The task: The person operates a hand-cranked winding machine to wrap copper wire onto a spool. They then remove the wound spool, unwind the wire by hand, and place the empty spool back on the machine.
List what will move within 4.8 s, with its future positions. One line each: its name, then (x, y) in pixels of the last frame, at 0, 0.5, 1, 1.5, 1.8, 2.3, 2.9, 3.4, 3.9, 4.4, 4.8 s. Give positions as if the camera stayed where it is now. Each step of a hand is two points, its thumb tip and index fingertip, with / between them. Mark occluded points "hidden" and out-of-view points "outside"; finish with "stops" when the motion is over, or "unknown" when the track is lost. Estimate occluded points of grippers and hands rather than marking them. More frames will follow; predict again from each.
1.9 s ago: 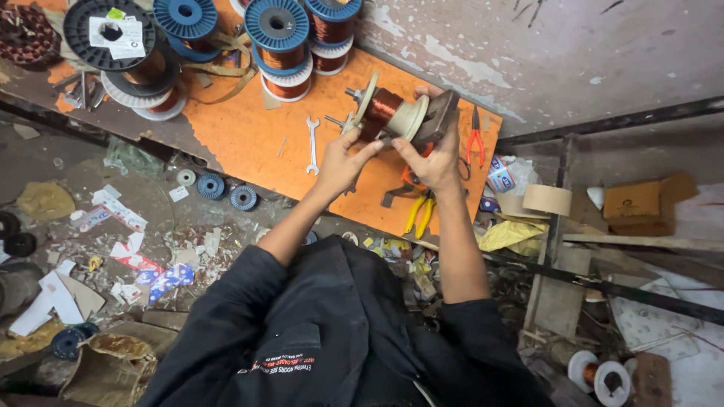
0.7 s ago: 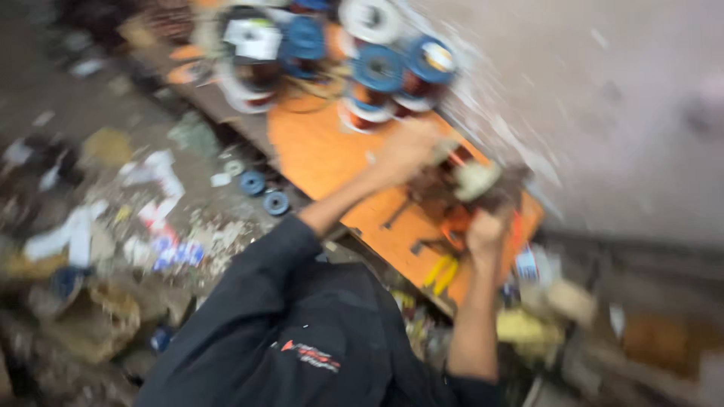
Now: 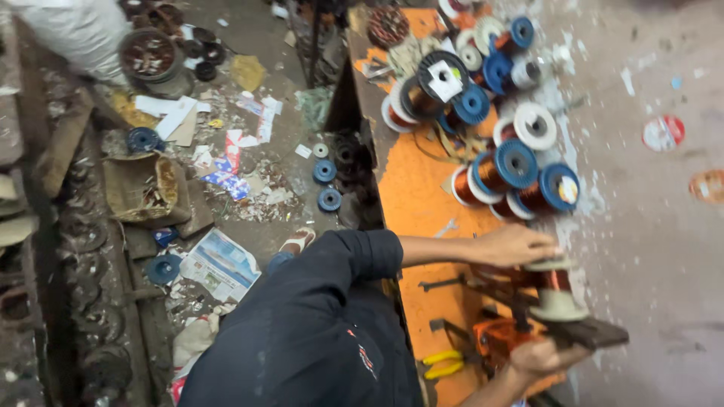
copper wire coil: (523, 277) (513, 274) (514, 246) (460, 226) (446, 231) (391, 242) (391, 218) (352, 170) (342, 162) (367, 173) (415, 212)
wooden winding arm with two cream spools: (560, 317) (547, 307) (554, 307) (552, 307) (566, 295) stops
left hand: (554, 255)/(544, 258) (497, 272)/(498, 266) (518, 229)/(492, 236) (478, 194)/(480, 203) (448, 198)/(454, 209) (361, 183)/(373, 199) (381, 223)/(378, 217) (339, 175)/(336, 182) (329, 167)/(326, 176) (349, 184)/(348, 190) (394, 230)/(391, 233)
right hand: (559, 338)/(582, 334) (534, 301)/(568, 299) (534, 301)/(568, 299) (535, 311)/(575, 324) (447, 279)/(485, 276) (424, 285)/(416, 282) (408, 232)/(406, 233) (447, 145)/(451, 145) (435, 119)/(437, 117) (463, 186)/(458, 188) (580, 377)/(559, 376)

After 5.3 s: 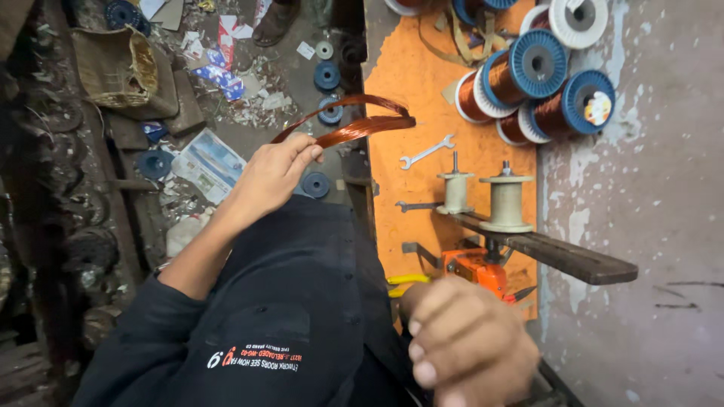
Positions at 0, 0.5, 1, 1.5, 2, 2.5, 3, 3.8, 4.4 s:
copper wire coil: (343, 124) (356, 130) (360, 163) (349, 167) (347, 174) (365, 167) (382, 173) (368, 170) (371, 138)
left hand: (316, 148)/(315, 155) (342, 159)/(341, 161) (360, 168)/(364, 149) (366, 171)/(365, 160) (375, 200)/(376, 189) (366, 165)/(365, 157) (373, 166)/(374, 159) (377, 173)/(380, 162) (361, 151)/(362, 169)
right hand: (459, 394)/(445, 383) (381, 169)/(376, 163) (372, 168)/(369, 155) (383, 197)/(383, 190) (374, 168)/(375, 161) (384, 199)/(385, 187) (380, 177)/(380, 168) (389, 170)/(394, 158) (365, 172)/(367, 162)

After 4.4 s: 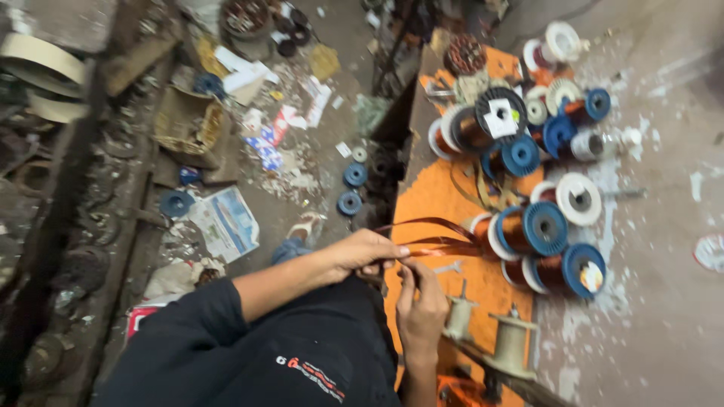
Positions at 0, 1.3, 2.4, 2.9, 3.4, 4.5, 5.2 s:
copper wire coil: (416, 243) (412, 228) (454, 235) (434, 237) (424, 242) (450, 249) (415, 243)
metal scissors: hidden hidden outside outside outside (424, 347) outside
left hand: (403, 250)/(398, 265) (408, 257)/(407, 257) (407, 261)/(406, 263) (426, 256)/(422, 260) (423, 269)/(427, 270) (438, 292)/(443, 294) (423, 249)/(421, 248)
right hand: (407, 268)/(411, 260) (406, 278)/(413, 272) (438, 298)/(449, 298) outside outside (383, 365)/(429, 346) outside

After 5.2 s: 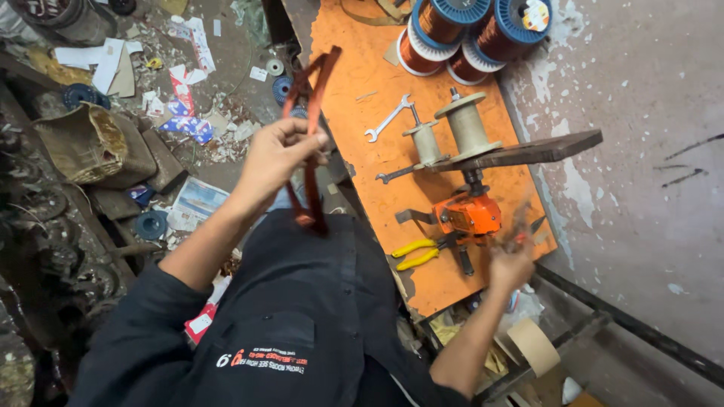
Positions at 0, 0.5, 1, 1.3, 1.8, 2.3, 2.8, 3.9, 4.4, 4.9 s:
copper wire coil: (310, 136) (328, 124) (353, 152) (356, 145) (361, 148) (362, 130) (348, 122) (362, 123) (365, 119) (365, 116)
metal scissors: (515, 232) (498, 202) (498, 202) hidden hidden hidden hidden hidden hidden hidden
left hand: (321, 136)/(322, 136) (307, 144)/(316, 140) (336, 170)/(361, 150) (327, 161)/(348, 146) (332, 158)/(353, 150) (338, 159)/(356, 152) (334, 164)/(357, 142) (341, 149)/(345, 168) (342, 146)/(348, 166) (342, 149)/(353, 166)
right hand: (499, 245)/(529, 230) (552, 257)/(562, 252) (368, 173)/(387, 126) (375, 173)/(392, 157) (381, 181)/(406, 157) (347, 161)/(353, 148) (348, 153)/(349, 143) (347, 157)/(358, 155) stops

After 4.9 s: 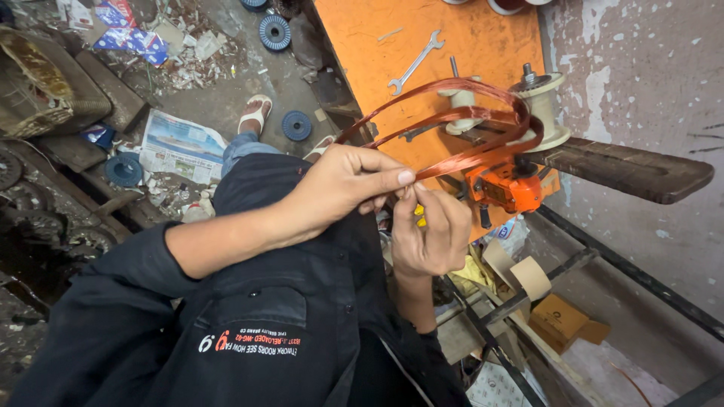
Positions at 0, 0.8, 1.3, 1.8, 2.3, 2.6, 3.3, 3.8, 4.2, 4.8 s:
copper wire coil: (432, 133) (461, 118) (474, 129) (473, 132) (480, 121) (460, 115) (410, 94) (413, 91) (422, 91) (429, 97)
left hand: (406, 175)/(413, 187) (409, 190)/(420, 185) (413, 205)/(423, 193) (412, 205)/(423, 196) (409, 196)/(419, 187) (405, 192)/(416, 185) (368, 152)/(387, 151) (368, 150)/(385, 150) (374, 149)/(392, 150) (378, 151)/(395, 154)
right hand: (412, 182)/(425, 185) (414, 195)/(431, 196) (423, 205)/(432, 205) (429, 212)/(435, 207) (421, 204)/(429, 196) (420, 193)/(424, 192) (391, 155)/(395, 154) (396, 157)/(397, 156) (403, 159)/(403, 154) (408, 164)/(409, 159)

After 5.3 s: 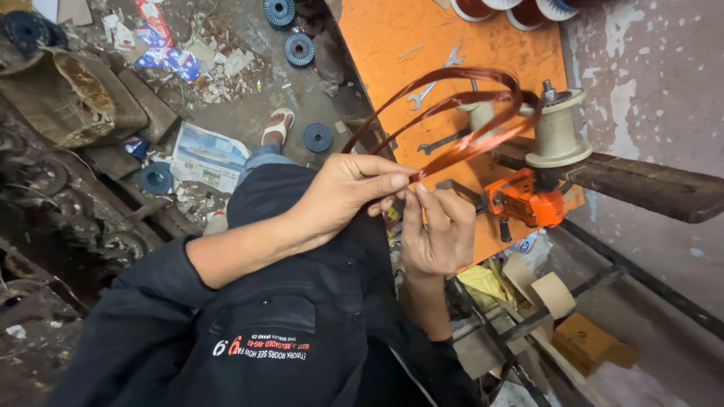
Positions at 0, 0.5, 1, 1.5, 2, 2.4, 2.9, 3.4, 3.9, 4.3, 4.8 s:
copper wire coil: (439, 127) (432, 137) (433, 138) (434, 141) (433, 139) (431, 138) (438, 132) (477, 124) (482, 145) (492, 136) (489, 135)
left hand: (400, 179)/(414, 179) (404, 186)/(417, 188) (405, 180)/(416, 185) (408, 184)/(424, 187) (409, 184)/(426, 187) (411, 194)/(426, 188) (406, 188)/(424, 186) (419, 195)/(434, 186) (418, 204)/(433, 192) (420, 199)/(433, 190) (423, 200)/(437, 191)
right hand: (409, 188)/(423, 185) (421, 188)/(429, 186) (420, 184)/(432, 189) (416, 188)/(425, 188) (414, 187)/(423, 188) (418, 194)/(423, 198) (417, 190)/(423, 191) (432, 195)/(445, 196) (430, 209)/(425, 204) (433, 198)/(452, 198) (435, 198)/(447, 198)

